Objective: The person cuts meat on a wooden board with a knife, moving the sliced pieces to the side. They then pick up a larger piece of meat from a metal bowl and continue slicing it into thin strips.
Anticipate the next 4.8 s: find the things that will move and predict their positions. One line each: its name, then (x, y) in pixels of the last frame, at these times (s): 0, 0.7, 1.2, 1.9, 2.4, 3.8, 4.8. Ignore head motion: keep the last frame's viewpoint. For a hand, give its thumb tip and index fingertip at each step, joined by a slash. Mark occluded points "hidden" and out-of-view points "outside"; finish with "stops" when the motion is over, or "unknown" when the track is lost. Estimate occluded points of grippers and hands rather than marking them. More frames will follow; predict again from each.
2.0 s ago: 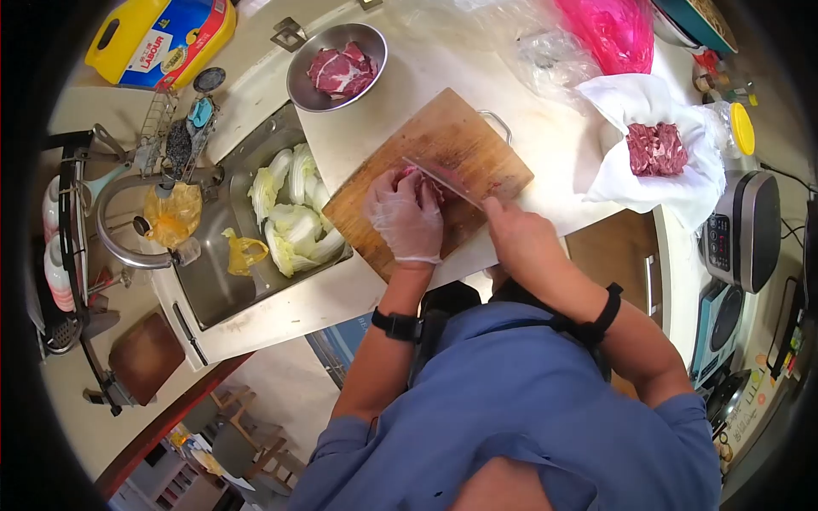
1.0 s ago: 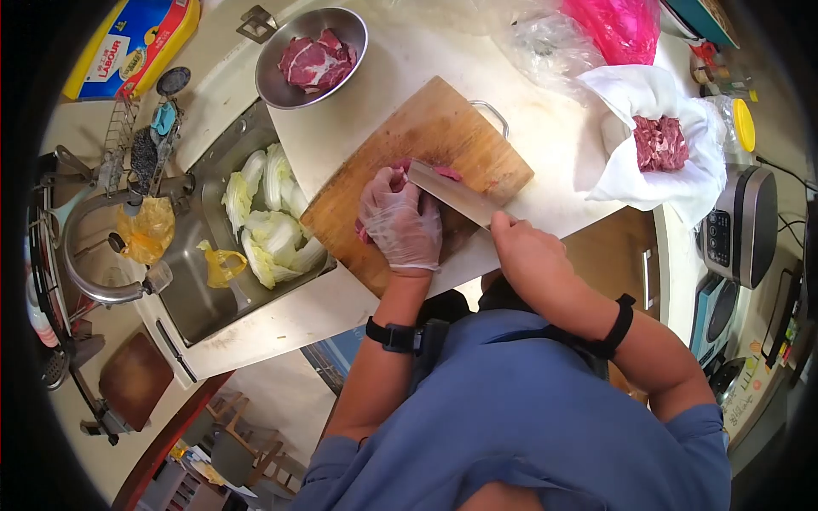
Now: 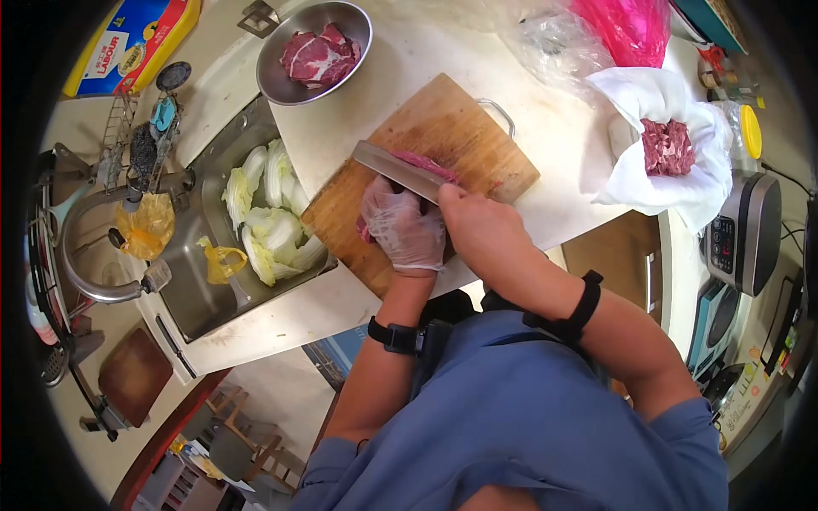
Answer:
kitchen knife: (403, 174) (426, 180) (436, 192) (406, 175) (405, 170) (428, 188) (427, 197)
right hand: (463, 219)/(463, 207) (482, 224)/(483, 218) (501, 236)/(500, 224) (461, 214)/(462, 205) (463, 207)/(462, 199) (481, 234)/(484, 226) (484, 242)/(485, 232)

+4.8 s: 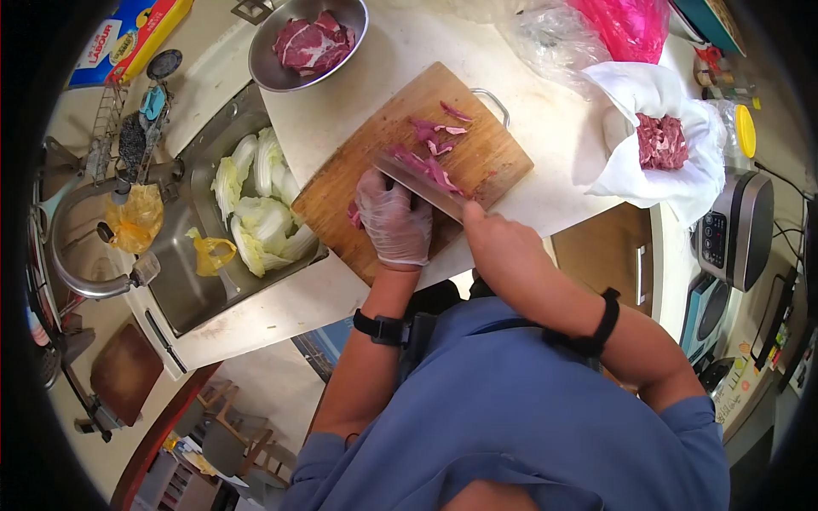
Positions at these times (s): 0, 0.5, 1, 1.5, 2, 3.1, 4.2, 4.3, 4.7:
kitchen knife: (421, 185) (381, 153) (412, 156) (416, 183) (431, 188) (441, 171) (422, 188) (391, 171) (380, 160)
right hand: (478, 231)/(479, 221) (442, 197)/(444, 187) (464, 185)/(468, 181) (480, 233)/(482, 225) (480, 225)/(481, 217) (496, 221)/(498, 211) (481, 239)/(482, 228) (456, 223)/(456, 212) (443, 210)/(443, 199)

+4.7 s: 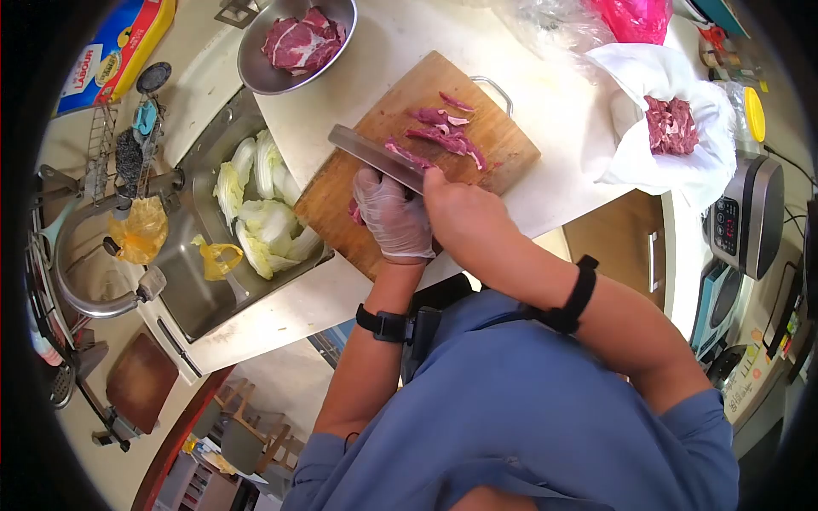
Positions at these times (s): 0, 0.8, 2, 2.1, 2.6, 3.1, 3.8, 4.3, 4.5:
kitchen knife: (380, 158) (387, 156) (414, 180) (429, 191) (398, 164) (376, 142) (386, 147) (408, 166) (431, 186)
left hand: (424, 176)/(406, 159) (422, 176)/(408, 175) (410, 178)/(396, 166) (413, 178)/(398, 163) (414, 177)/(400, 172) (415, 175)/(406, 179) (406, 173)/(400, 180) (406, 172)/(396, 170) (408, 177)/(398, 173)
right hand: (447, 206)/(447, 195) (447, 194)/(451, 186) (481, 232)/(482, 222) (492, 244)/(493, 234) (457, 208)/(461, 200) (431, 181)/(437, 169) (438, 189)/(439, 178) (473, 212)/(475, 200) (492, 239)/(494, 230)

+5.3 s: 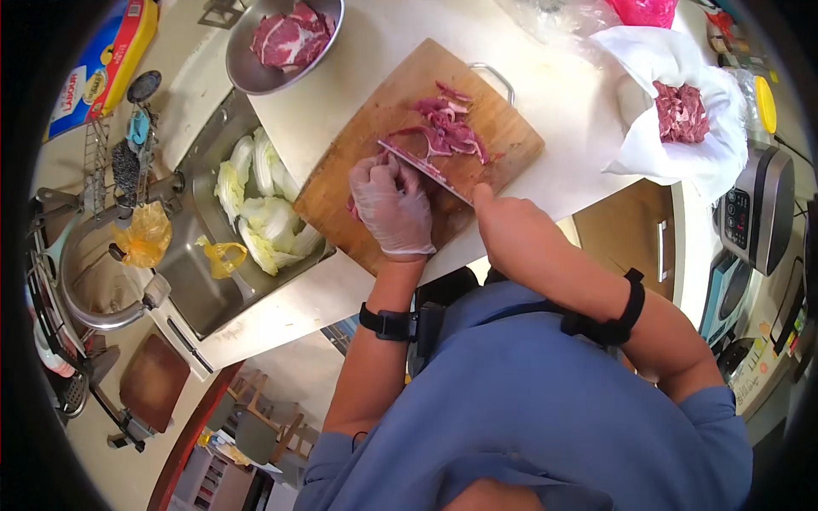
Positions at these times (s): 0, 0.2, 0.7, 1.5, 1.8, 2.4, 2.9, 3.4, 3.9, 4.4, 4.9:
kitchen knife: (428, 172) (365, 138) (441, 135) (378, 146) (396, 154) (462, 143) (461, 154) (470, 163) (422, 170) (396, 170) (395, 165)
chunk of raw meat: (390, 187) (389, 189) (403, 179) (386, 186) (386, 189) (401, 182) (382, 168) (412, 194) (395, 188) (390, 191) (386, 189)
left hand: (400, 165)/(395, 169) (403, 172)/(398, 172) (400, 164)/(396, 171) (398, 170)/(392, 171) (402, 167)/(393, 169) (402, 165)/(392, 167) (384, 183)/(366, 153) (409, 172)/(412, 157) (404, 173)/(393, 167) (406, 176)/(395, 184) (394, 175)/(389, 182)
right hand: (479, 217)/(480, 207) (424, 178)/(424, 166) (499, 199)/(501, 185) (447, 195)/(446, 177) (461, 205)/(463, 198) (512, 197)/(521, 191) (508, 209)/(520, 201) (510, 212)/(522, 209) (491, 230)/(487, 215) (459, 229)/(460, 217) (459, 222)/(457, 206)

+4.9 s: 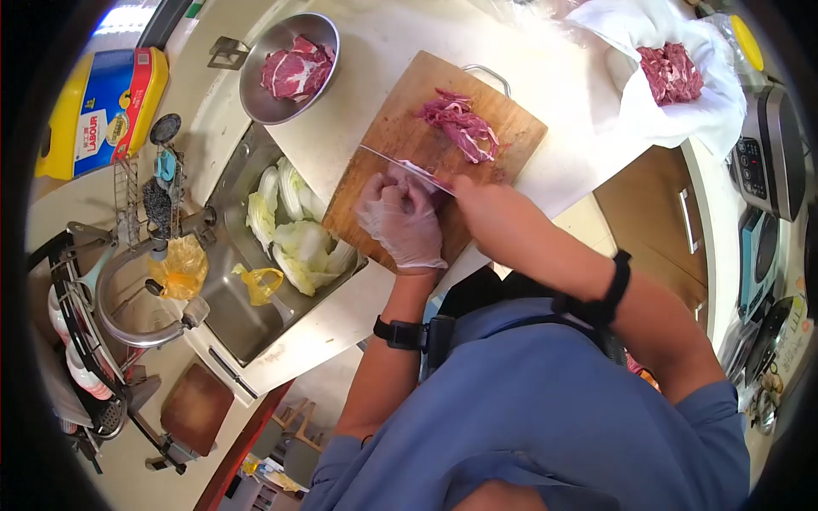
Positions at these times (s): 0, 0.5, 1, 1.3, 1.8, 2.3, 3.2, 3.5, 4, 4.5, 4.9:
kitchen knife: (409, 170) (432, 187) (417, 174) (413, 185) (424, 193) (437, 194) (432, 147) (411, 188) (378, 175) (428, 191) (426, 188)
left hand: (411, 181)/(407, 188) (407, 182)/(404, 189) (406, 183)/(394, 179) (409, 183)/(397, 178) (425, 182)/(400, 170) (422, 185)/(400, 171) (404, 183)/(402, 187) (414, 182)/(400, 178) (423, 179)/(402, 172) (415, 181)/(404, 183) (415, 184)/(406, 180)
right hand: (478, 215)/(473, 200) (492, 220)/(491, 209) (491, 214)/(489, 202) (482, 225)/(480, 214) (495, 237)/(494, 227) (511, 236)/(506, 222) (496, 194)/(492, 183) (485, 225)/(482, 215) (454, 211)/(448, 197) (482, 221)/(477, 209) (485, 228)/(487, 218)

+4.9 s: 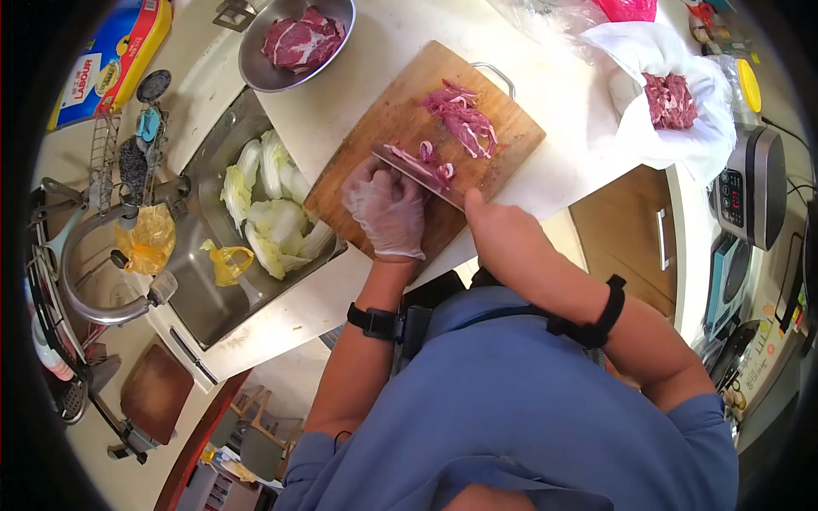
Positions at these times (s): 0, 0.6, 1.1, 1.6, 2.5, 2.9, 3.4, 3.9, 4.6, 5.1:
kitchen knife: (421, 178) (410, 149) (422, 192) (391, 168) (390, 158) (427, 138) (396, 142) (445, 145) (452, 143) (457, 143)
chunk of raw meat: (390, 189) (400, 180) (388, 194) (388, 194) (393, 191) (398, 184) (398, 182) (397, 182) (409, 189) (411, 183)
left hand: (409, 173)/(401, 167) (401, 174)/(394, 174) (412, 177)/(388, 167) (406, 174)/(394, 179) (399, 172)/(393, 180) (398, 175)/(391, 172) (400, 172)/(391, 170) (369, 172)/(360, 164) (407, 206)/(393, 189) (359, 200)/(343, 185)
right hand: (475, 224)/(478, 215) (469, 196)/(472, 184) (489, 245)/(488, 235) (457, 213)/(456, 202) (445, 194)/(448, 185) (486, 200)/(488, 186) (455, 186)/(456, 174) (491, 188)/(499, 178) (500, 190)/(506, 182) (500, 188)/(513, 184)

